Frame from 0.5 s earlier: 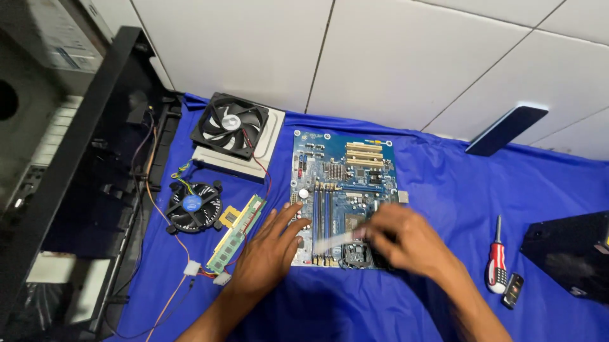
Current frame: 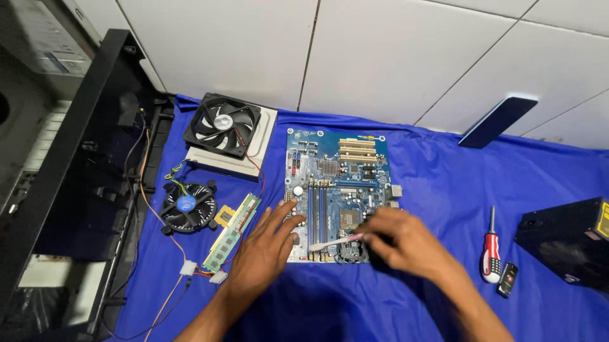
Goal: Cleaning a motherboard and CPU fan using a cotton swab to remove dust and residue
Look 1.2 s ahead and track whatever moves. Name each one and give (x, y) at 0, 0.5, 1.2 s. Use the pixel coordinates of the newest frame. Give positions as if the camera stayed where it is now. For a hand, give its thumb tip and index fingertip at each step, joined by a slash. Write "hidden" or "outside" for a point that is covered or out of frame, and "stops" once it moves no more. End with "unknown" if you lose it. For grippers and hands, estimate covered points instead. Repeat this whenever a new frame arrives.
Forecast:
white swab-like cleaning brush: (337, 241) (337, 193) (338, 184)
right hand: (365, 236)/(355, 235) (369, 199)/(357, 193) (370, 193)/(359, 185)

